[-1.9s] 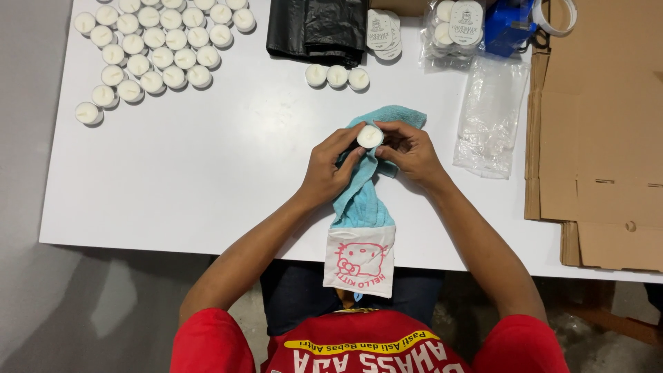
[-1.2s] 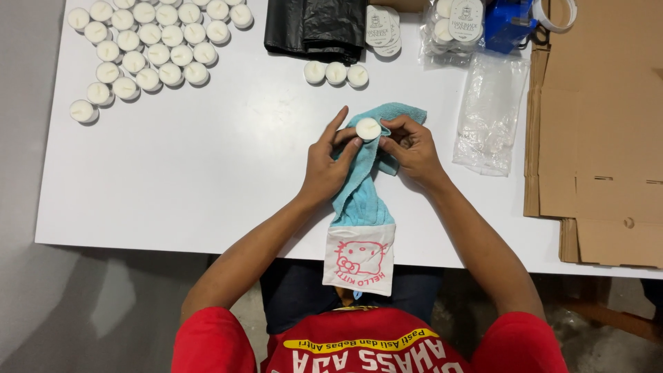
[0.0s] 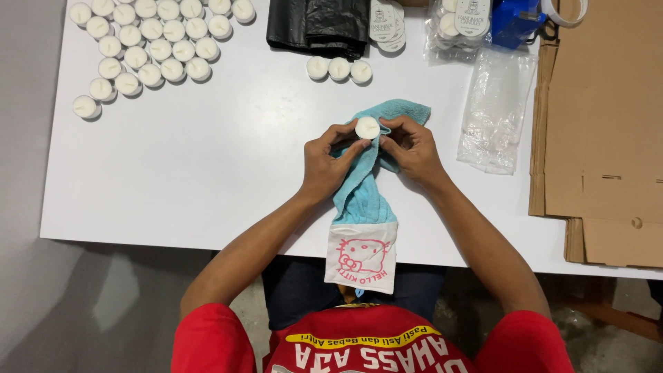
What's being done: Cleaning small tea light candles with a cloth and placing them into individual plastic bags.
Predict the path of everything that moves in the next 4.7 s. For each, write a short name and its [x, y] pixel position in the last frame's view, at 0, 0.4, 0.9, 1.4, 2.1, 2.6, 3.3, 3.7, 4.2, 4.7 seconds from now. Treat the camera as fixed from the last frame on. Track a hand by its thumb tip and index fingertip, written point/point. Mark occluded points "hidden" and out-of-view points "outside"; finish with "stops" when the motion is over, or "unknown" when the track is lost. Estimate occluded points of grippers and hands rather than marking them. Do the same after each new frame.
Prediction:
turquoise and white Hello Kitty cloth: [363, 196] [363, 196] [361, 194] [363, 197] [362, 197] outside [626, 158] stops
white tea light candle: [367, 128] [303, 82] [295, 68] stops
left hand: [367, 142]/[359, 124] [310, 93]/[290, 79] [295, 76]/[281, 66] [288, 71]/[273, 57] [255, 68]/[250, 57] [254, 72]/[253, 61] [257, 73]/[256, 63] stops
right hand: [373, 138]/[374, 126] [381, 133]/[384, 127] [380, 134]/[381, 128] [383, 131]/[385, 119] [363, 196]/[362, 168] outside [499, 188]/[499, 182] [504, 154]/[511, 140] [508, 134]/[512, 140] [508, 157]/[505, 159]

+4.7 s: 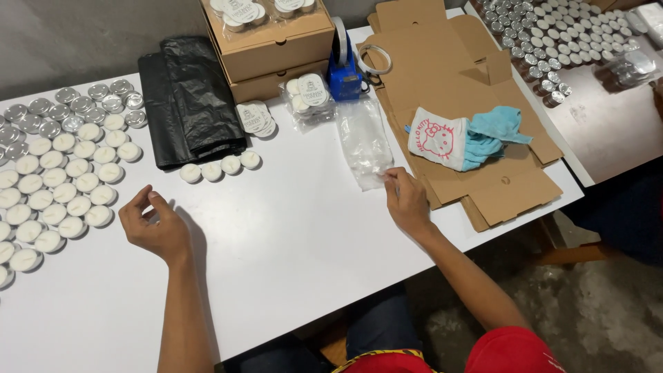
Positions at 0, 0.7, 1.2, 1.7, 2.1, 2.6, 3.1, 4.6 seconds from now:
white tea light candle: [250, 160] [250, 160] [250, 160] [250, 160] [250, 160] [250, 160] [257, 153] [250, 210]
small clear plastic bag: [366, 146] [372, 153] [356, 196] [277, 216] [268, 213] [238, 202] [242, 199] [263, 195]
left hand: [152, 197]/[150, 190] [150, 199]/[148, 192] [244, 224]/[251, 190] [246, 207]/[258, 194] [211, 210]/[230, 192] [206, 201]/[211, 197] [205, 202]/[213, 198] [223, 205]/[235, 191]
right hand: [386, 176]/[385, 178] [396, 187]/[416, 199] [360, 189]/[345, 198] [296, 199]/[295, 194] [271, 169]/[278, 160] [277, 154]/[275, 157] [250, 167]/[260, 152] [262, 203]/[244, 182]

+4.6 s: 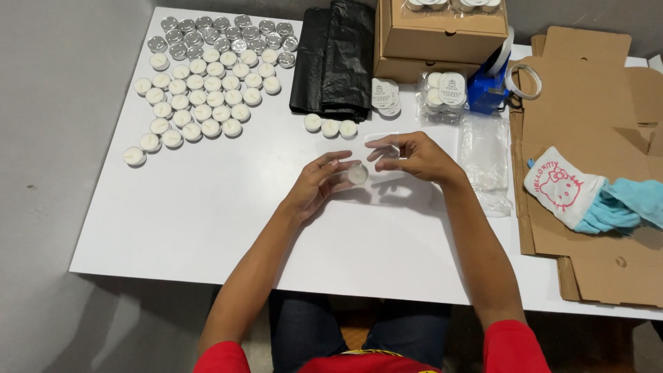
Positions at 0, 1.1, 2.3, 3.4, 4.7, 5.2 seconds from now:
white tea light candle: [330, 128] [330, 128] [330, 128] [340, 124] [351, 161] [335, 147]
white tea light candle: [348, 130] [389, 110] [348, 151] [289, 129] [324, 149] [303, 142]
white tea light candle: [357, 174] [322, 157] [343, 172] [304, 147] [333, 167] [319, 159]
small clear plastic bag: [373, 166] [333, 132] [364, 159] [314, 112] [350, 147] [330, 127]
left hand: [339, 159]/[350, 152] [305, 139]/[319, 131] [341, 163]/[350, 150] [286, 135]/[300, 122] [323, 154]/[335, 143] [309, 151]/[316, 132]
right hand: [375, 172]/[366, 146] [387, 119]/[397, 104] [384, 155]/[364, 153] [335, 134]/[348, 118] [371, 147]/[366, 143] [389, 99]/[388, 94]

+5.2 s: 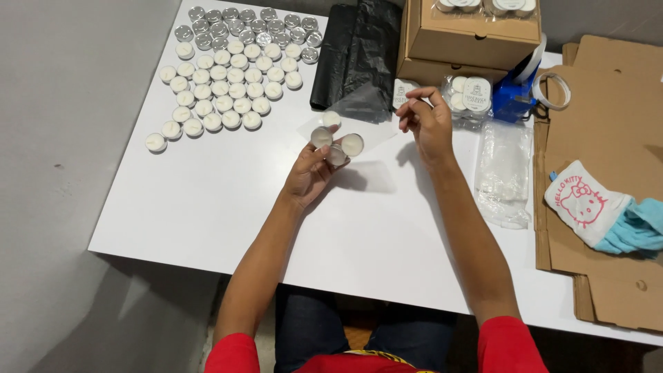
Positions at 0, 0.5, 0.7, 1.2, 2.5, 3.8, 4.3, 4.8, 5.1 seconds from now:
white tea light candle: [330, 120] [332, 120] [351, 110] [393, 113] [348, 138] [420, 171] [411, 174] [407, 178] [407, 179]
white tea light candle: [352, 145] [310, 120] [320, 124] [346, 143] [361, 156] [412, 187] [405, 192] stops
white tea light candle: [321, 138] [282, 120] [291, 122] [317, 134] [330, 151] [394, 170] [387, 173] stops
white tea light candle: [336, 155] [299, 135] [308, 138] [330, 152] [346, 166] [392, 187] [384, 191] stops
small clear plastic bag: [349, 124] [310, 101] [319, 103] [345, 122] [354, 138] [405, 169] [396, 177] stops
left hand: [327, 147]/[335, 128] [281, 122]/[292, 107] [290, 124]/[302, 110] [315, 138]/[329, 125] [339, 146]/[348, 136] [391, 163]/[394, 153] [377, 165]/[399, 151] [367, 167]/[397, 156] [368, 165]/[399, 154]
right hand: [411, 100]/[410, 95] [327, 128]/[341, 118] [346, 118]/[361, 103] [393, 128]/[397, 101] [403, 98]/[390, 91] [416, 157]/[418, 169] [424, 124]/[422, 117] [399, 106]/[413, 96] [409, 102]/[422, 75]

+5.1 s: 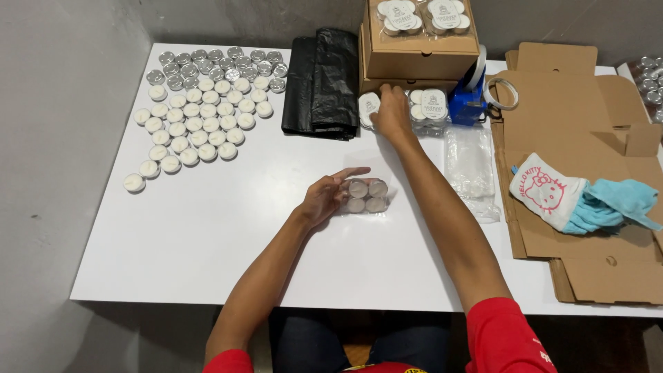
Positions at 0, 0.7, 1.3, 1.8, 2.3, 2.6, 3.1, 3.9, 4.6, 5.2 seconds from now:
white printed paper label: [370, 107] [377, 136] [365, 182] [362, 194] [358, 194] [358, 194] [358, 189] [366, 179] [361, 186] [358, 196]
left hand: [339, 180]/[369, 166] [336, 181]/[366, 166] [335, 183]/[360, 170] stops
right hand: [375, 117]/[383, 92] [385, 131]/[376, 115] [373, 165]/[362, 166] [355, 177]/[366, 185] [345, 194]/[363, 194] [349, 194]/[366, 192] [350, 193]/[367, 192] [370, 165]/[362, 163] [373, 174]/[370, 171] [372, 181]/[372, 181]

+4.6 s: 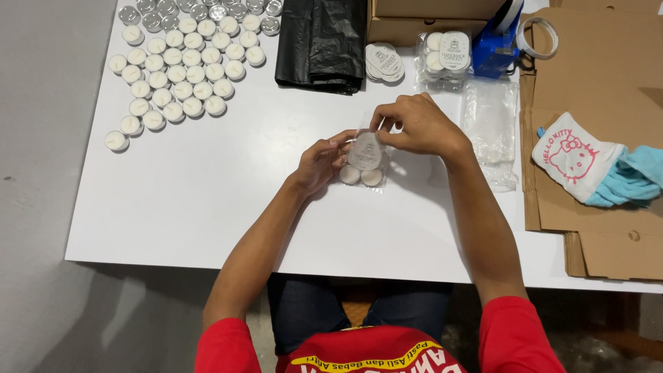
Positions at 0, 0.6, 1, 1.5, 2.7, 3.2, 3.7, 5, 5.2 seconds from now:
small clear plastic bag: [364, 159] [364, 163] [363, 163] [363, 164] [377, 153] [380, 145] [384, 149] [377, 153] [376, 160]
white printed paper label: [365, 151] [362, 162] [363, 161] [362, 166] [376, 161] [379, 144] [382, 154] [377, 154] [378, 161]
left hand: [332, 147]/[361, 138] [332, 147]/[363, 134] [333, 147]/[364, 133] [332, 147]/[363, 136] [363, 146]/[371, 134] [359, 144]/[360, 140] [359, 154]/[356, 159] [366, 160]/[368, 148] [367, 158]/[367, 143]
right hand: [380, 136]/[376, 133] [379, 144]/[378, 144] [377, 142]/[367, 139] [368, 152]/[369, 149] [392, 143]/[389, 147] [403, 144]/[401, 145] [407, 145]/[410, 158] [389, 161]/[390, 148] [385, 164]/[389, 145]

